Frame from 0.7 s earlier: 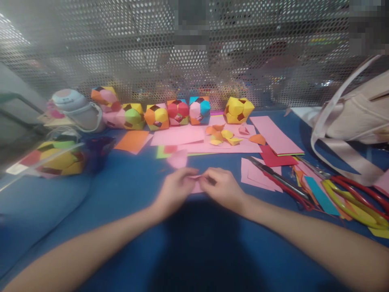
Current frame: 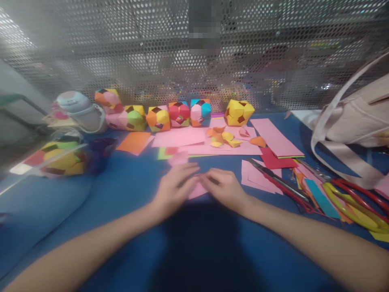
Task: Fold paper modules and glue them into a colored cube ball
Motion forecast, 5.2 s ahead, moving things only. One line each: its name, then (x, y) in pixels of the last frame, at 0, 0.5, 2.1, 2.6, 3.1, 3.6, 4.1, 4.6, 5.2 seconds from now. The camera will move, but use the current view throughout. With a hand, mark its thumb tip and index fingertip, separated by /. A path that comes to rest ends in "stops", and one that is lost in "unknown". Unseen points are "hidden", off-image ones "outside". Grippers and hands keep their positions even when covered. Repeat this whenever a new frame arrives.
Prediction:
folded pink paper piece: (197, 188) (197, 169) (202, 163) (196, 172) (194, 174) (197, 175) (196, 178) (200, 181) (199, 183)
folded pink paper piece: (179, 159) (180, 163) (185, 169) (188, 173) (186, 171) hidden hidden hidden hidden
left hand: (195, 178)/(200, 172) (177, 157)/(178, 160) (189, 164)/(185, 165) (188, 168)/(183, 169) (191, 168)/(190, 165) (194, 176)/(190, 169) (194, 172)/(189, 171) (200, 174)/(198, 178) (201, 176)/(198, 180)
right hand: (201, 176)/(204, 187) (206, 167)/(201, 172) (209, 163)/(211, 157) (198, 174)/(202, 174) (200, 173)/(203, 173) (204, 168)/(205, 171) (202, 170)/(204, 173) (200, 171)/(198, 170) (203, 176)/(196, 178)

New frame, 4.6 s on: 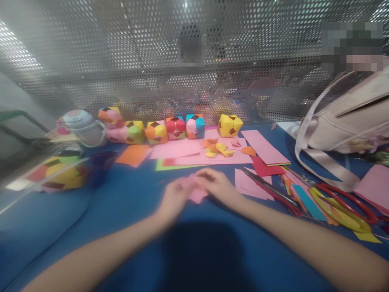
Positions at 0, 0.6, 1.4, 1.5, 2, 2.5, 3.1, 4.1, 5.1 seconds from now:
folded pink paper piece: (197, 191) (196, 192) (195, 190) (195, 191) (195, 194) (189, 181) (192, 186) (186, 178) (192, 189)
left hand: (196, 183)/(195, 188) (197, 186)/(195, 190) (190, 185)/(191, 189) (189, 187)/(192, 188) (191, 188)/(193, 184) (187, 180)/(183, 179) (189, 181)/(190, 177) (186, 177)/(184, 173) (191, 187)/(196, 183)
right hand: (196, 180)/(195, 180) (199, 185)/(193, 187) (199, 185)/(197, 185) (198, 185)/(197, 186) (198, 186)/(198, 186) (196, 178)/(198, 182) (196, 182)/(200, 186) (208, 180)/(193, 178) (196, 192)/(185, 190)

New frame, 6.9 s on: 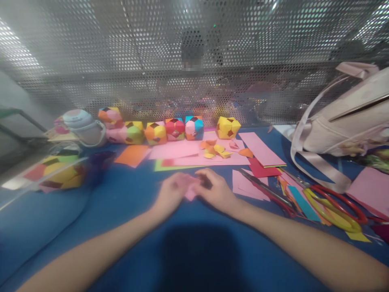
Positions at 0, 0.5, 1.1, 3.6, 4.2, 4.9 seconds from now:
folded pink paper piece: (191, 188) (194, 189) (194, 194) outside (170, 163) (182, 183)
dark blue hot glue gun: (101, 165) (101, 165) (101, 165) (90, 166) (192, 173) (204, 167)
left hand: (189, 183)/(193, 182) (189, 184)/(190, 186) (193, 181)/(194, 183) outside (166, 161)/(168, 162) (180, 177)/(181, 174)
right hand: (195, 184)/(194, 182) (196, 181)/(195, 185) (196, 182)/(195, 182) (99, 164)/(107, 160) (193, 182)/(190, 181) (196, 176)/(199, 182)

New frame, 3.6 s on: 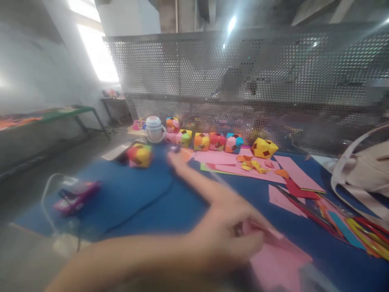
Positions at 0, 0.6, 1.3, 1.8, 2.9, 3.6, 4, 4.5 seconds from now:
folded pink paper piece: (277, 260) (218, 163) (226, 180) (233, 191) (224, 179) stops
dark blue hot glue gun: (174, 150) (249, 167) (252, 167) (248, 170) (243, 178) stops
left hand: (260, 235)/(273, 238) (216, 160)/(217, 162) (224, 175)/(225, 173) (231, 185)/(232, 186) (224, 172)/(224, 174) stops
right hand: (166, 152)/(168, 151) (242, 178)/(238, 178) (241, 176)/(242, 182) (239, 178)/(236, 181) (239, 185)/(242, 189) (240, 185)/(244, 190) (240, 185)/(243, 190) (240, 184)/(241, 188)

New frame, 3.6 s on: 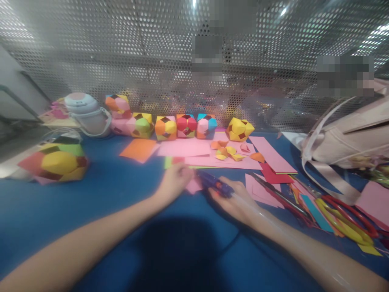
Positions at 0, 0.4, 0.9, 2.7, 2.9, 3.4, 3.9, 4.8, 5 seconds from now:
folded pink paper piece: (193, 182) (193, 183) (193, 181) (182, 170) (180, 182) (188, 204) (196, 225) (197, 230) (196, 230)
left hand: (191, 174)/(192, 176) (191, 174)/(192, 177) (191, 173)/(191, 176) (179, 164)/(175, 162) (178, 175)/(174, 174) (187, 195)/(181, 197) (196, 211)/(190, 214) (194, 211)/(192, 216) (191, 214)/(191, 216)
right hand: (212, 188)/(217, 193) (213, 189)/(216, 193) (213, 187)/(214, 191) (210, 187)/(212, 187) (208, 191)/(209, 186) (232, 234)/(235, 243) (198, 210)/(198, 211) (206, 213)/(196, 220) (200, 214)/(197, 216)

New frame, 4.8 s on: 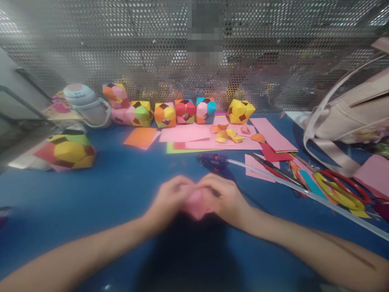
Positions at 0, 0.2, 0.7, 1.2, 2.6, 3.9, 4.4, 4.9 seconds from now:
folded pink paper piece: (198, 202) (198, 202) (197, 200) (193, 188) (181, 175) (182, 181) stops
dark blue hot glue gun: (214, 163) (214, 163) (214, 163) (214, 163) (218, 163) (203, 181) stops
left hand: (195, 187)/(193, 191) (192, 190)/(193, 192) (188, 191)/(190, 190) (185, 186)/(182, 187) (179, 167)/(180, 168) (182, 170)/(180, 177) stops
right hand: (205, 188)/(197, 194) (200, 189)/(198, 191) (200, 188)/(198, 192) (199, 187)/(199, 181) (221, 177)/(236, 178) (209, 185)/(207, 182) stops

